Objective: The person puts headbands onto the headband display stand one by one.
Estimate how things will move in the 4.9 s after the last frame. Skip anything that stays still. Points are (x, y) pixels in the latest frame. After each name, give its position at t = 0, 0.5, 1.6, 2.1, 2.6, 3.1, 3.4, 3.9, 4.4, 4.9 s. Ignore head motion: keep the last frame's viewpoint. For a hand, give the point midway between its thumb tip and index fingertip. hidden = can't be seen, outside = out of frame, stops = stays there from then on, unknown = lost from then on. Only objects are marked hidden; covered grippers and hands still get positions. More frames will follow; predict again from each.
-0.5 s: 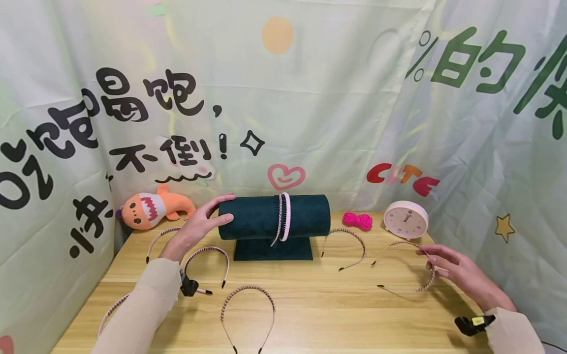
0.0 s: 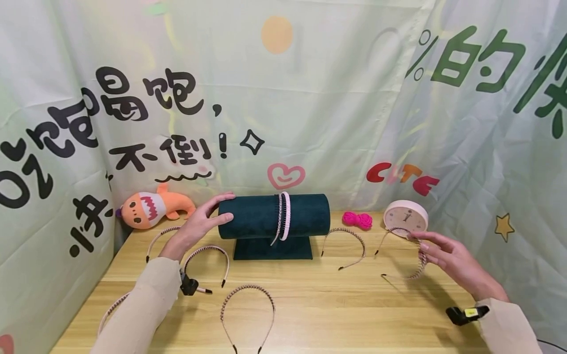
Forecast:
thin pink braided headband: (422, 256) (403, 238) (355, 216) (338, 213) (330, 215) (329, 214) (329, 214) (326, 214) (316, 215) (309, 215)
right hand: (423, 242) (405, 226) (358, 206) (343, 200) (333, 202) (335, 203) (333, 208) (325, 208) (317, 207) (309, 207)

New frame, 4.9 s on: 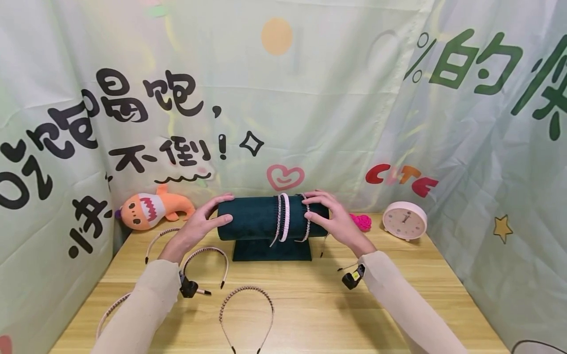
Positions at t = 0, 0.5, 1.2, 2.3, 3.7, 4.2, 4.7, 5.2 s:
thin pink braided headband: (346, 267) (346, 267) (346, 267) (346, 267) (346, 267) (346, 267) (354, 236) (356, 236)
right hand: (308, 208) (303, 209) (302, 208) (306, 204) (367, 227) (369, 240) (364, 243) (364, 243)

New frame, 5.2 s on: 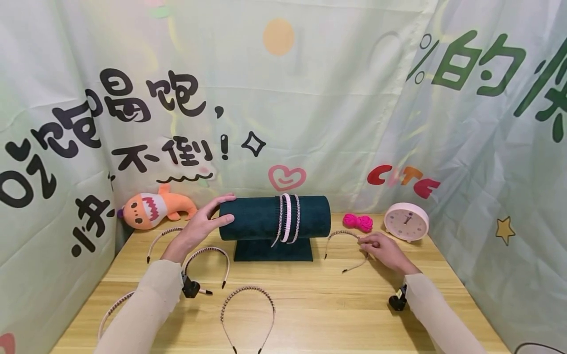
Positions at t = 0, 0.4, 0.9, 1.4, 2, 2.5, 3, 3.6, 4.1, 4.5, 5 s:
thin pink braided headband: (358, 237) (359, 238) (364, 237) (371, 242) (374, 246) (376, 248) (382, 250) (372, 241) (359, 223) (344, 215) (333, 214)
right hand: (365, 244) (363, 244) (371, 243) (376, 243) (380, 247) (381, 248) (384, 245) (372, 228) (363, 210) (348, 206) (338, 200)

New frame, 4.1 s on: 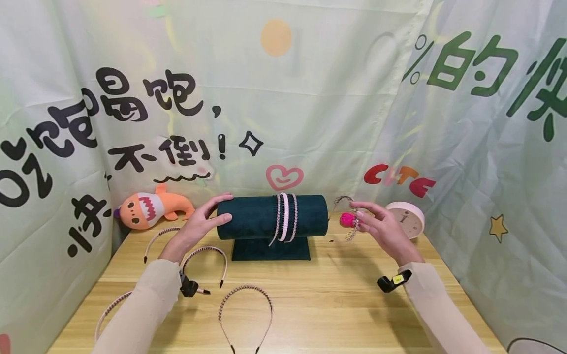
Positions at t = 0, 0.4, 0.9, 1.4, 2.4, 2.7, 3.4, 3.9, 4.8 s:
thin pink braided headband: (356, 221) (341, 214) (330, 213) (328, 214) (320, 215) (313, 215) (305, 215) stops
right hand: (359, 209) (345, 204) (335, 199) (331, 202) (324, 204) (318, 205) (309, 205) (308, 206) (330, 201)

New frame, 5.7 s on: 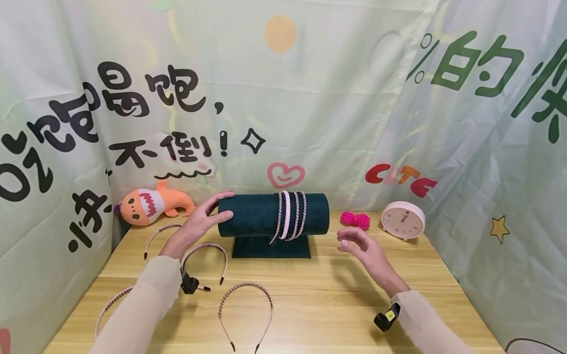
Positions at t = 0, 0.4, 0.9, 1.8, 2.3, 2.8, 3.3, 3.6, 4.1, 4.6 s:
thin pink braided headband: (247, 283) (247, 283) (247, 283) (247, 283) (248, 285) (248, 282) (252, 278) (253, 277) (258, 275) (261, 276)
right hand: (346, 238) (328, 253) (299, 267) (261, 290) (256, 298) (256, 291) (261, 285) (262, 284) (264, 279) (268, 283)

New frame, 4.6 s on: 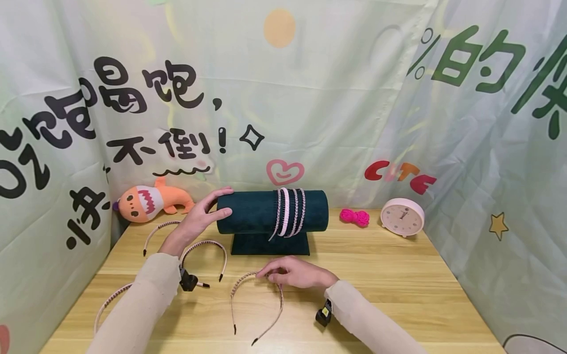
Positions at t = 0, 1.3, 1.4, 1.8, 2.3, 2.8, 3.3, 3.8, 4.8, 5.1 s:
thin pink braided headband: (260, 273) (273, 275) (276, 274) (298, 268) (325, 264) (345, 263) (360, 245) (362, 227) (335, 210) (330, 210)
right hand: (267, 280) (278, 279) (282, 278) (302, 273) (326, 264) (344, 255) (362, 239) (365, 218) (341, 201) (336, 198)

